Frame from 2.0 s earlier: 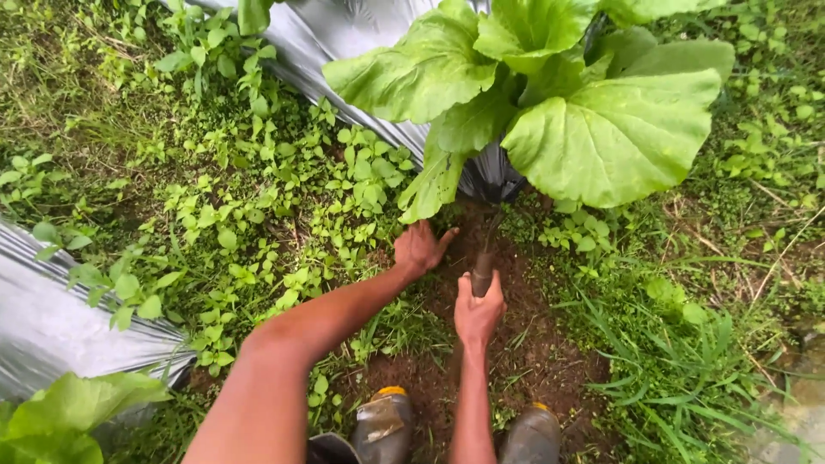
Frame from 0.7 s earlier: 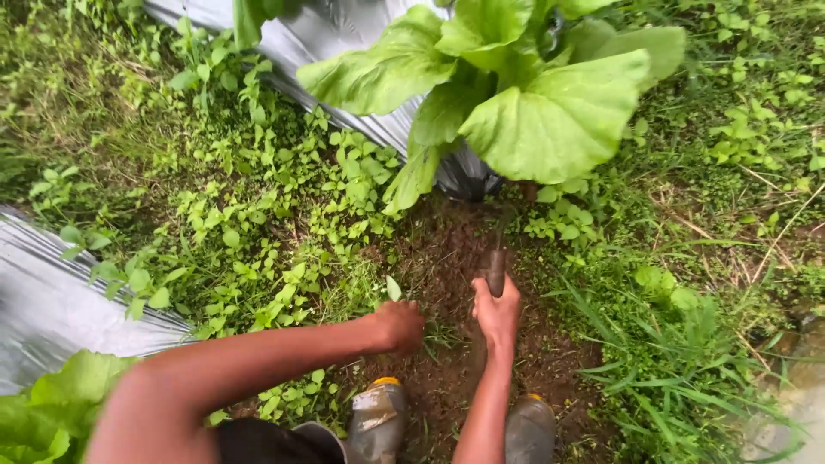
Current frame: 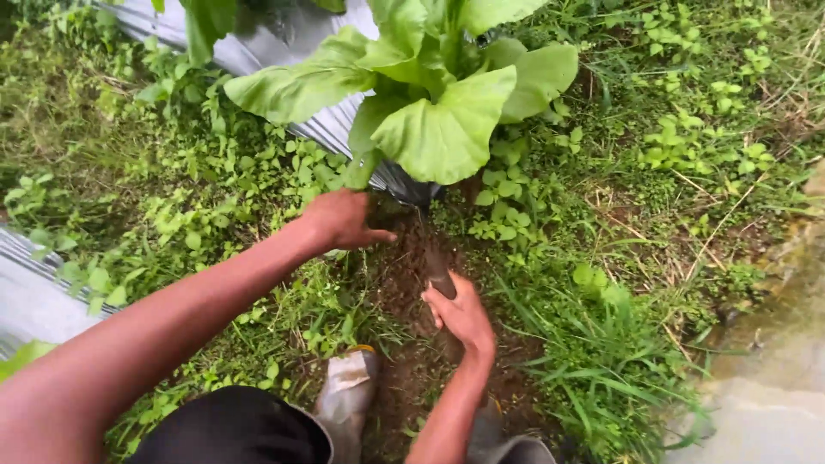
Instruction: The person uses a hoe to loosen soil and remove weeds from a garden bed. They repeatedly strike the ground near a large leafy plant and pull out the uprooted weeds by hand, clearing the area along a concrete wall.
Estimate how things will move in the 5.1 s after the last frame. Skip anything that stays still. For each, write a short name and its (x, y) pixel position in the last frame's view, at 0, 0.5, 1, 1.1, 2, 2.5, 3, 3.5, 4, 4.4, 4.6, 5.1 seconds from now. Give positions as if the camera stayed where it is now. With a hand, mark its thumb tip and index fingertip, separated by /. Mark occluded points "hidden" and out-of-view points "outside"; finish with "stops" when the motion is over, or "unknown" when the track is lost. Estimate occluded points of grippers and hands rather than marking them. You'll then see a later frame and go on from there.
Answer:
small hoe with wooden handle: (438, 271) (505, 291) (482, 282) (480, 279) (478, 278) (473, 287) (482, 287) (487, 278) (495, 289) (495, 289) (480, 288) (490, 292)
left hand: (396, 239)/(372, 218) (404, 266)/(394, 259) (442, 242)/(451, 232) (442, 227)/(446, 216) (440, 236)/(437, 229) (463, 231)/(439, 224) (446, 227)/(441, 226) (438, 234)/(438, 230) (440, 242)/(423, 245) (455, 236)/(439, 233) (455, 236)/(444, 233) (436, 305)/(424, 304)
right hand: (427, 296)/(429, 299) (483, 299)/(483, 299) (466, 271)/(466, 279) (461, 271)/(461, 278) (457, 278)/(456, 281) (455, 287)/(453, 290) (465, 286)/(464, 288) (467, 277)/(465, 278) (476, 282)/(476, 283) (477, 285)/(478, 286) stops

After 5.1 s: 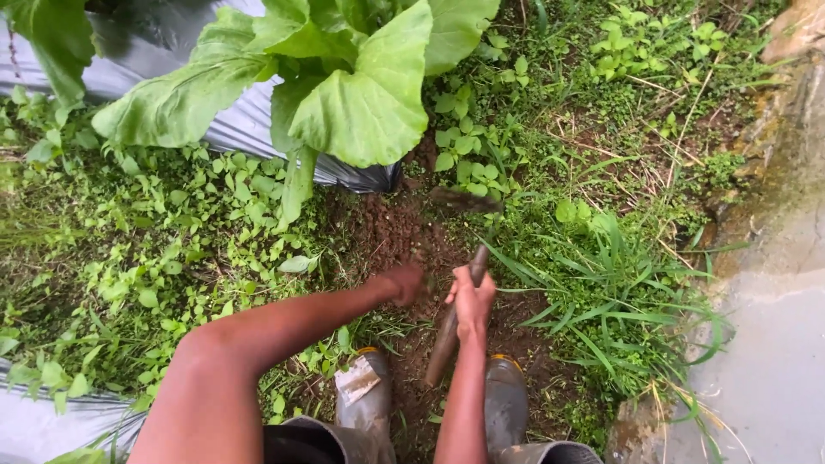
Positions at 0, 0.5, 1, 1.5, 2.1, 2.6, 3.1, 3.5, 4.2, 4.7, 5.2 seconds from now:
small hoe with wooden handle: (477, 269) (479, 261) (476, 251) (474, 251) (496, 264) (500, 256) (494, 264) (480, 267) (494, 276) (487, 274) (461, 271)
left hand: (426, 295)/(414, 298) (414, 309)/(402, 302) (405, 187)/(401, 210) (417, 217)/(415, 234) (467, 268)/(465, 265) (459, 209)/(464, 197) (450, 216)/(451, 214) (446, 220)/(446, 219) (444, 221)/(447, 218) (443, 227)/(444, 221) (443, 221)/(438, 215)
right hand: (456, 271)/(457, 272) (458, 264)/(459, 267) (453, 254)/(454, 256) (453, 253)/(454, 256) (490, 252)/(482, 263) (489, 244)/(482, 255) (485, 252)/(475, 263) (472, 255)/(464, 266) (485, 263)/(477, 269) (484, 259)/(475, 269) (450, 259)/(444, 271)

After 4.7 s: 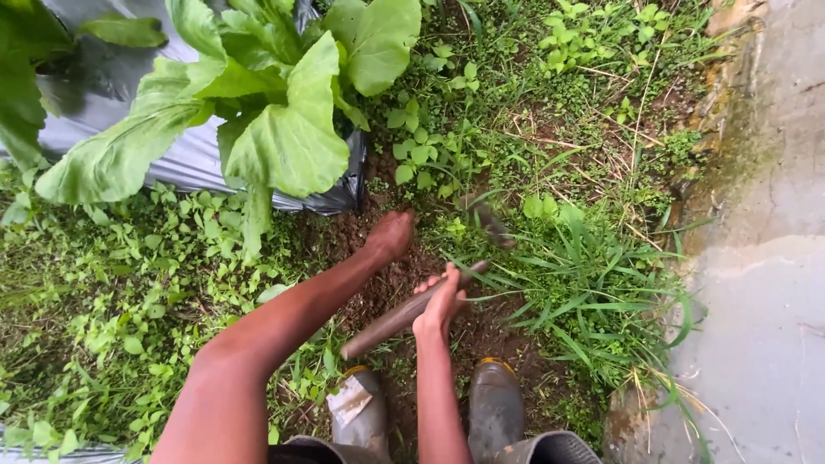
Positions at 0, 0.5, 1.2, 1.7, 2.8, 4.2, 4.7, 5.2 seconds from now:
small hoe with wooden handle: (456, 280) (431, 279) (464, 282) (459, 280) (485, 297) (476, 295) (473, 303) (455, 302)
left hand: (412, 237)/(413, 231) (411, 231)/(407, 225) (408, 226)/(411, 211) (406, 232)/(404, 234) (379, 337)/(380, 330) (447, 244)/(442, 245) (452, 247)/(442, 252) (447, 252)/(437, 256)
right hand: (451, 265)/(445, 276) (419, 269)/(415, 281) (459, 266)/(453, 278) (451, 265)/(445, 276) (481, 278)/(476, 287) (481, 279)/(474, 284) (471, 286)/(457, 289) (449, 285)/(443, 296)

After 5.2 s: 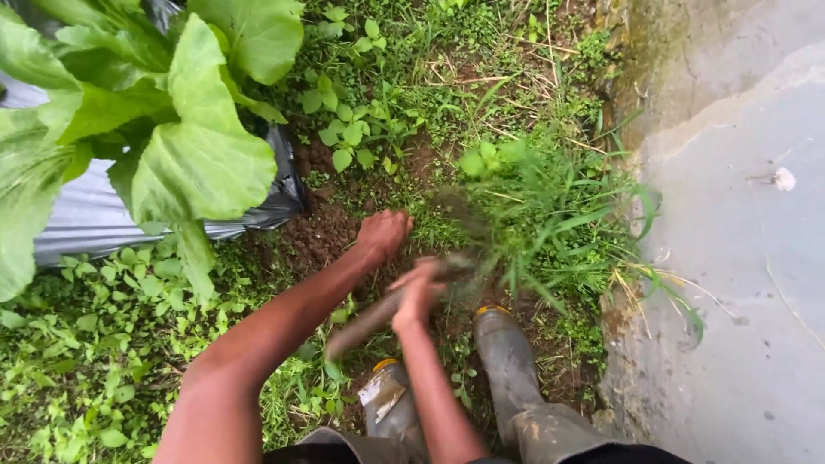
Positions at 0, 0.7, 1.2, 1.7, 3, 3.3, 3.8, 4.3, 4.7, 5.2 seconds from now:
small hoe with wooden handle: (436, 272) (434, 270) (443, 267) (439, 270) (449, 274) (508, 281) (506, 286) (499, 288) (450, 283) (450, 289)
left hand: (410, 226)/(402, 232) (403, 228)/(392, 237) (401, 229)/(388, 238) (382, 232)/(371, 240) (379, 250)/(391, 226) (408, 264)/(406, 267) (474, 257)/(476, 224) (431, 231)/(430, 224) (433, 246)/(429, 247) (430, 244)/(422, 248)
right hand: (424, 258)/(422, 270) (424, 259)/(420, 268) (432, 253)/(428, 266) (427, 256)/(427, 265) (437, 260)/(435, 271) (500, 261)/(494, 273) (494, 272)/(490, 282) (487, 273)/(488, 281) (442, 278)/(440, 284) (435, 278)/(434, 284)

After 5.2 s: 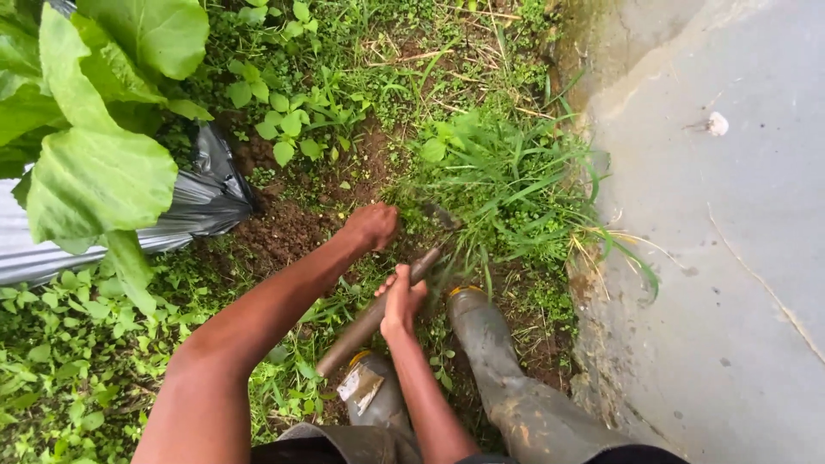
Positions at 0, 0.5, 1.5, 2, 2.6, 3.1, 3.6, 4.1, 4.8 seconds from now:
small hoe with wooden handle: (415, 272) (410, 271) (430, 251) (432, 253) (380, 280) (445, 259) (475, 262) (378, 293) (381, 274)
left hand: (395, 228)/(388, 234) (381, 217)/(376, 227) (374, 227)/(381, 228) (368, 227)/(372, 221) (358, 236)/(362, 228) (366, 259)/(362, 226) (387, 239)/(392, 233) (378, 246)/(385, 232) (327, 238)/(330, 225)
right hand: (399, 262)/(399, 269) (392, 264)/(395, 271) (414, 239)/(410, 250) (415, 244)/(416, 252) (367, 274)/(365, 281) (431, 244)/(436, 251) (463, 245)/(462, 253) (369, 280)/(373, 286) (364, 266)/(369, 274)

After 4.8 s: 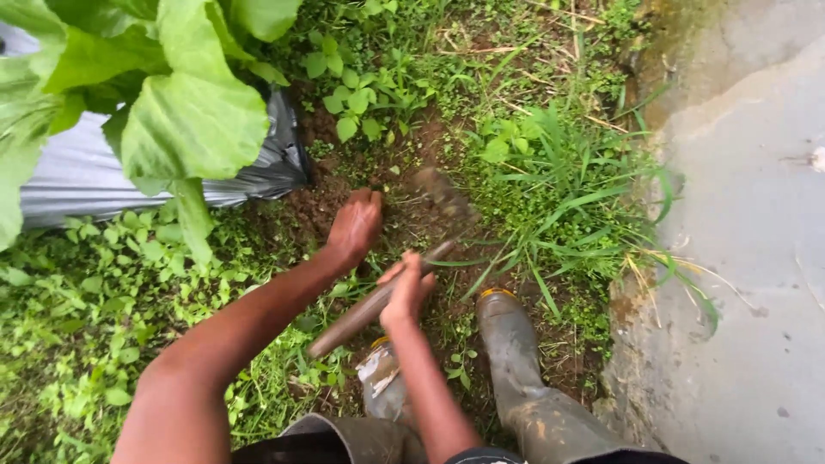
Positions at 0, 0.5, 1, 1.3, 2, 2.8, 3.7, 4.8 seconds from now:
small hoe with wooden handle: (423, 263) (464, 249) (470, 248) (486, 249) (442, 259) (482, 242) (471, 243) (462, 236)
left hand: (373, 219)/(378, 207) (419, 211)/(424, 193) (406, 202)/(410, 203) (425, 246)/(433, 247) (388, 204)/(389, 203) (408, 246)/(407, 249) (387, 216)/(392, 213) (382, 286)/(407, 269)
right hand: (407, 252)/(410, 261) (448, 236)/(449, 246) (449, 238)/(452, 243) (470, 234)/(471, 242) (429, 249)/(434, 257) (465, 227)/(468, 231) (451, 235)/(454, 246) (442, 225)/(449, 234)

